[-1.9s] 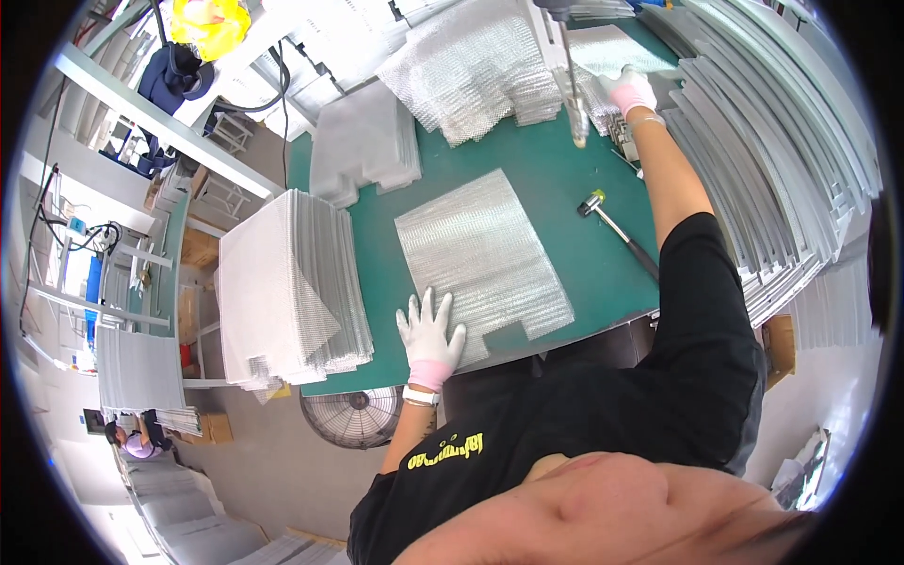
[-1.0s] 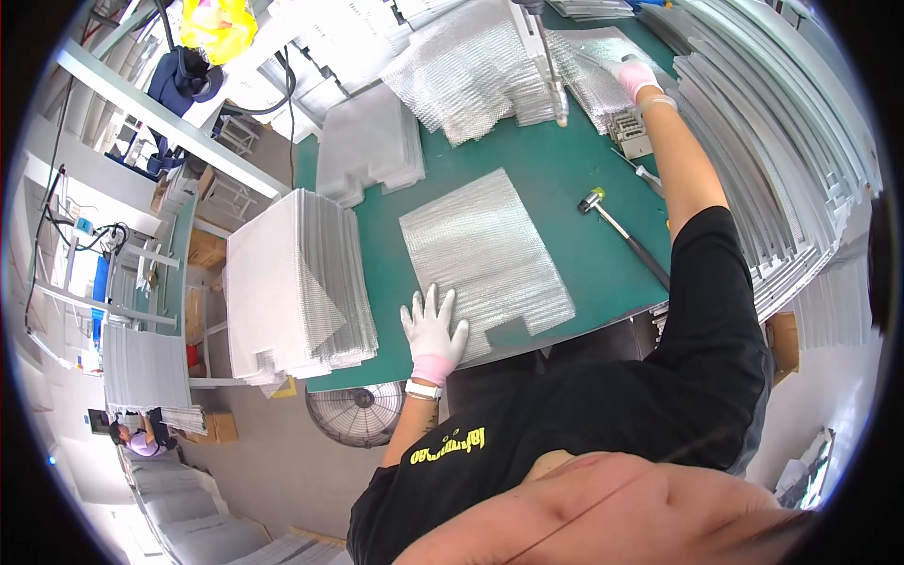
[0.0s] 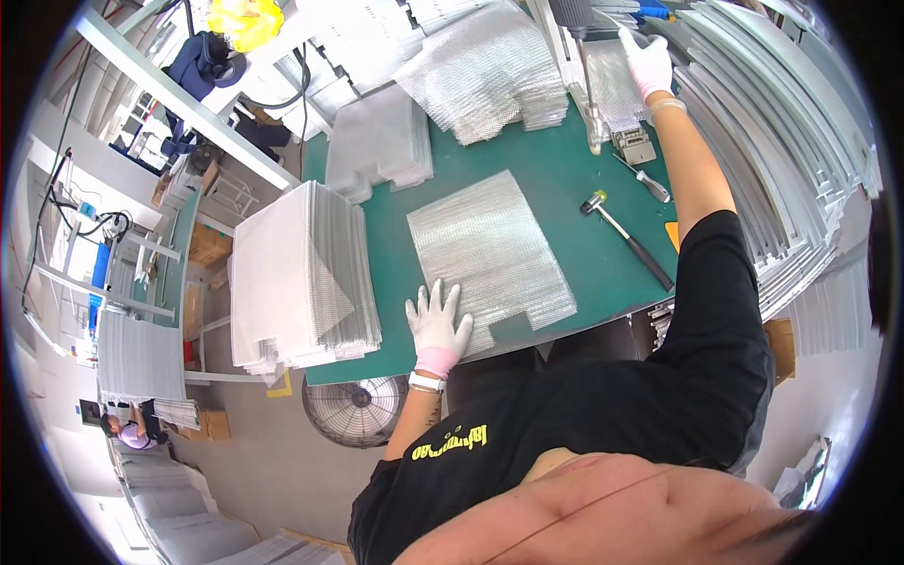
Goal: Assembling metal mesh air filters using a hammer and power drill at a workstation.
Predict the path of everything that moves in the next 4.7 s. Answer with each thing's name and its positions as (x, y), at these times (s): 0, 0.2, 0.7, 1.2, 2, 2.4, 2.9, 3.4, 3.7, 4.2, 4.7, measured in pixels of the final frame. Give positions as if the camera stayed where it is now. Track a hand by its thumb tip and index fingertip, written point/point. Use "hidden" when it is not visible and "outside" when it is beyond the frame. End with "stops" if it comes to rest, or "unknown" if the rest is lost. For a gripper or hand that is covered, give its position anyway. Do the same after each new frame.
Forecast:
notched metal mesh sheet stack: (490, 258) (490, 258) (490, 258) (490, 258) (483, 260) (492, 260) (492, 280) (494, 281) stops
single coarse metal mesh sheet: hidden hidden (402, 221) (472, 260) (484, 256) hidden hidden hidden hidden hidden hidden
gray-green latch plate: hidden hidden hidden hidden hidden (642, 140) (639, 155) (531, 358) stops
right hand: (619, 31)/(652, 37) (604, 24)/(635, 19) (505, 337)/(523, 281) (560, 298)/(576, 239) (547, 284)/(552, 248) (631, 145)/(648, 132) (636, 175)/(638, 155) (542, 358)/(527, 355) (534, 355)/(530, 350) (537, 353)/(535, 357) (551, 343)/(550, 354)

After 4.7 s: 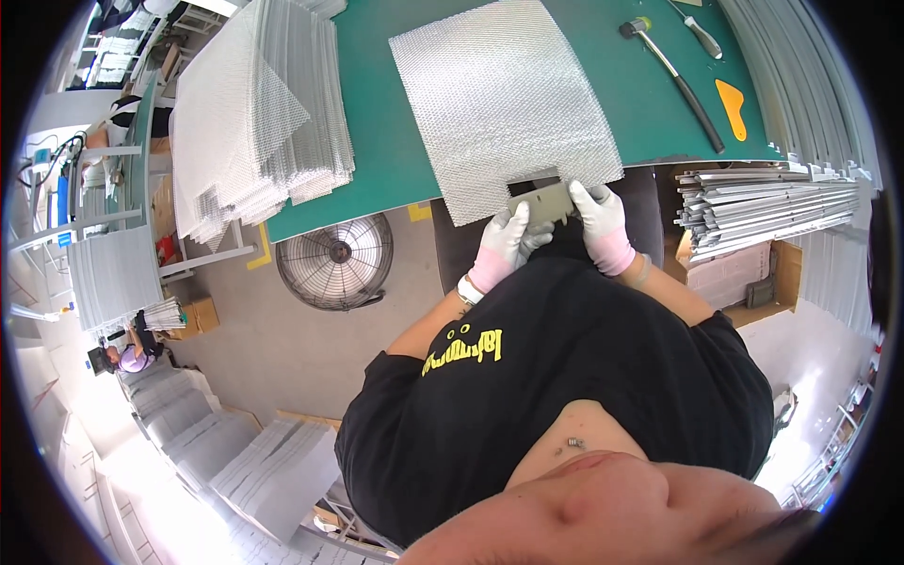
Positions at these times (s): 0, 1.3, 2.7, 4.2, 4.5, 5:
notched metal mesh sheet stack: (506, 106) (540, 125) (541, 121) (536, 75) stops
gray-green latch plate: (541, 205) (608, 213) (596, 200) (587, 174) stops
aluminum frame strip: hidden hidden hidden (715, 206) (615, 175) (741, 294)
left hand: (522, 203)/(538, 201) (598, 181)/(600, 134) (579, 173)/(593, 131) (649, 241)/(666, 214) (494, 194)/(528, 157) (392, 212)/(465, 214)
right hand: (572, 183)/(568, 198) (620, 191)/(604, 192) (601, 175)/(590, 171) (617, 249)/(623, 245) (704, 208)/(668, 181) unknown

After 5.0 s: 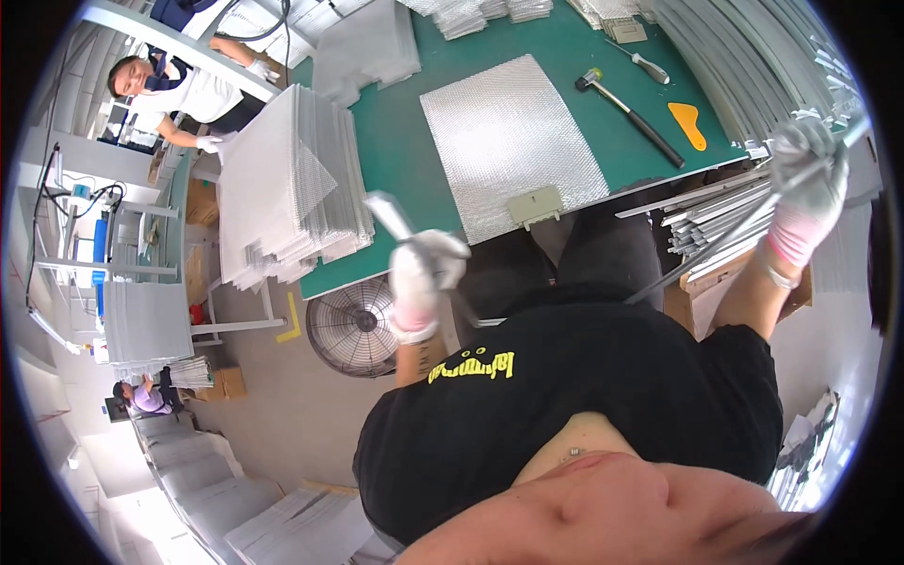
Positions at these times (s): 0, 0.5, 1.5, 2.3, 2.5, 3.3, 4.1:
notched metal mesh sheet stack: (508, 141) (508, 141) (480, 122) (487, 115) (490, 113) (489, 120) (495, 109)
gray-green latch plate: (534, 206) (534, 206) (534, 206) (534, 206) (534, 206) (534, 206) (523, 183)
aluminum frame strip: (692, 261) (621, 202) (603, 211) (604, 216) (605, 213) (606, 214) (626, 217)
left hand: (399, 248)/(459, 254) (535, 261)/(502, 227) (560, 139)/(571, 134) (561, 136)/(570, 130) (560, 133)/(570, 128) (566, 140)/(577, 133) (450, 194)/(435, 170)
right hand: (835, 144)/(821, 142) (616, 68)/(609, 76) (595, 177)/(582, 150) (591, 176)/(584, 149) (589, 180)/(584, 151) (567, 127)/(561, 121) (587, 135)/(584, 133)

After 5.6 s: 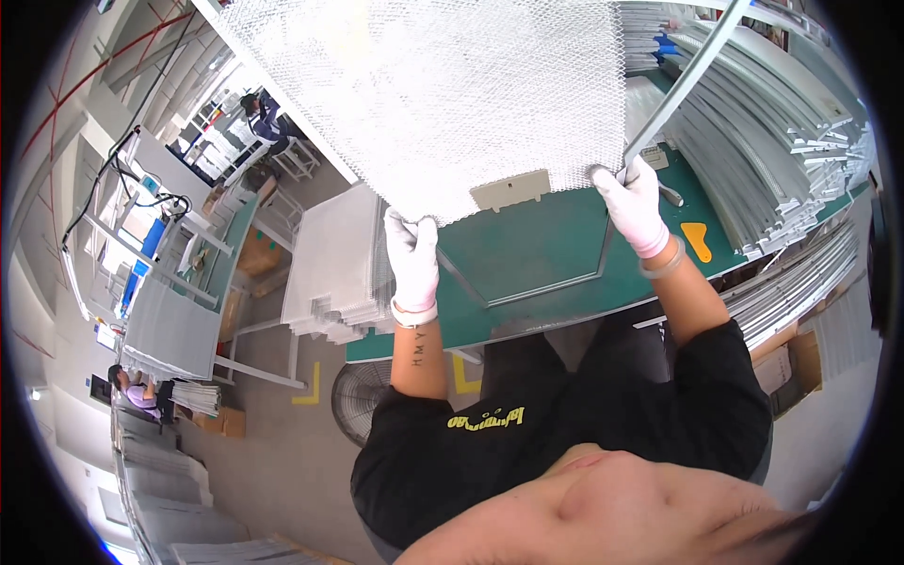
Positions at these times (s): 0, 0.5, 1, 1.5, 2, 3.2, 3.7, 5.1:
notched metal mesh sheet stack: (459, 92) (490, 130) (484, 148) (527, 227) (510, 228) (568, 353) (567, 355) (568, 366)
gray-green latch plate: (510, 191) (527, 234) (524, 239) (538, 283) hidden hidden (549, 295) hidden
aluminum frame strip: (544, 291) (539, 286) (533, 273) (619, 213) (594, 163) (617, 277) (619, 279) (621, 284)
left hand: (429, 218)/(415, 202) (467, 252)/(454, 227) (434, 221)/(428, 222) (479, 277)/(472, 267) (432, 275)/(443, 252) (548, 288)/(563, 278) (543, 285)/(551, 281) (567, 287)/(581, 277)
right hand: (589, 169)/(588, 152) (586, 210)/(583, 192) (582, 159)/(598, 164) (590, 234)/(588, 221) (617, 183)/(613, 180) (664, 320)/(675, 314) (700, 314)/(665, 327) (663, 347)/(680, 327)

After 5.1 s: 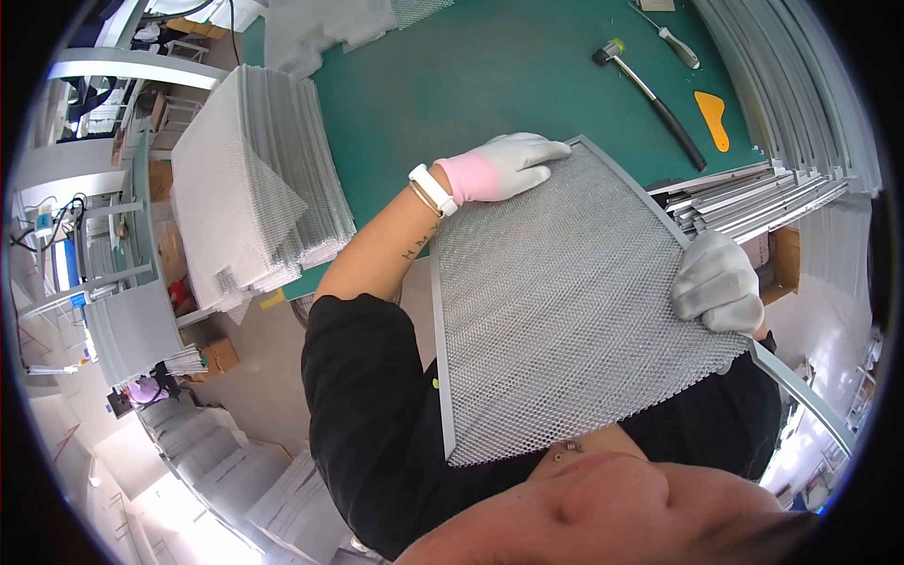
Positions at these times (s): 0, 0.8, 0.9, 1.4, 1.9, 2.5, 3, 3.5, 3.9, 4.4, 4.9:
notched metal mesh sheet stack: (565, 311) (514, 172) (503, 191) (476, 135) (481, 170) (443, 203) (434, 158) (422, 184) (435, 207) (410, 227) (412, 232)
gray-green latch plate: hidden hidden hidden (511, 223) (513, 252) (471, 278) (466, 253) (456, 273) (451, 281) (435, 285) (443, 277)
aluminum frame strip: (638, 195) (789, 90) (787, 102) (646, 134) (431, 100) (326, 153) (325, 89) (313, 118) (316, 141) (274, 178) (311, 170)
left hand: (548, 170)/(564, 149) (335, 284)/(328, 254) (352, 310)/(345, 260) (318, 170)/(309, 197) (329, 188)/(328, 175) (320, 177)/(214, 189) (292, 137)/(243, 139) (272, 164)/(230, 159) (275, 176)/(236, 177) (292, 191)/(250, 175) (306, 187)/(253, 190)
right hand: (697, 337)/(720, 307) (712, 103)/(663, 68) (720, 113)/(671, 78) unknown

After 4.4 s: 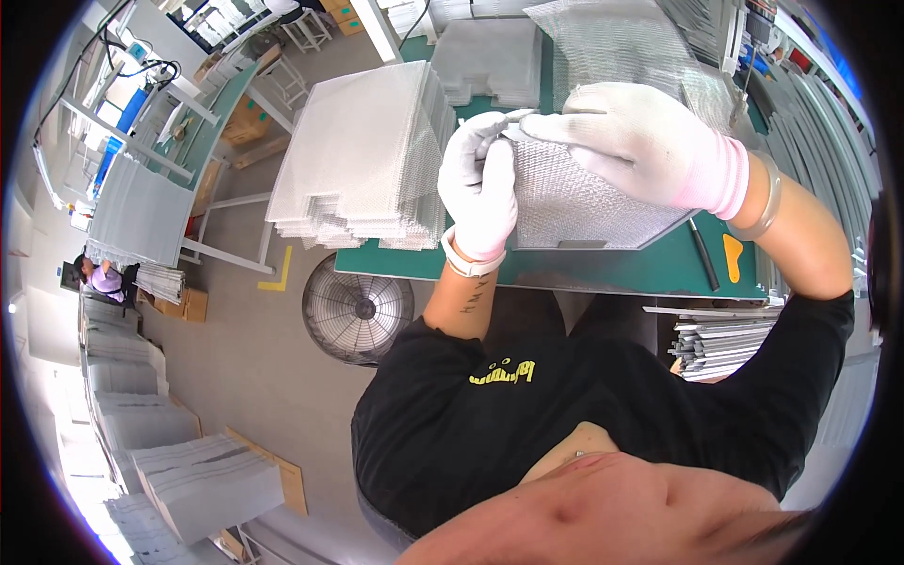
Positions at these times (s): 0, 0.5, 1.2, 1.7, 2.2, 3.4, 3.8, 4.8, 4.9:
notched metal mesh sheet stack: (586, 201) (580, 208) (614, 194) (719, 182) (621, 165) (604, 160) (604, 159) (602, 146) (600, 147)
gray-green latch plate: (581, 244) (584, 244) (603, 245) (591, 198) (577, 151) (556, 144) (560, 142) (563, 130) (564, 130)
aluminum frame strip: (520, 130) (541, 142) (630, 150) (754, 172) (627, 137) (616, 133) (614, 135) (609, 115) (597, 106)
black-handled hammer: (699, 243) (699, 243) (699, 243) (707, 228) (772, 249) (711, 226) (718, 243) stops
power drill with screw feeder: (746, 28) (746, 28) (746, 28) (746, 28) (746, 28) (746, 28) (787, 134) (769, 126) (769, 127)
left hand: (506, 149)/(495, 119) (514, 153)/(495, 128) (492, 158)/(475, 133) (696, 145)/(733, 125) (722, 211)/(732, 152) (723, 209)/(722, 181) (719, 198)/(712, 202) (724, 195)/(718, 186) (724, 197)/(715, 190)
right hand: (593, 149)/(536, 120) (581, 152)/(586, 135) (757, 179)/(752, 153) (702, 240)/(703, 225) (759, 280)/(767, 247) (713, 246)/(713, 210) (723, 79)/(718, 35) (817, 54)/(766, 8) (809, 47)/(759, 6)

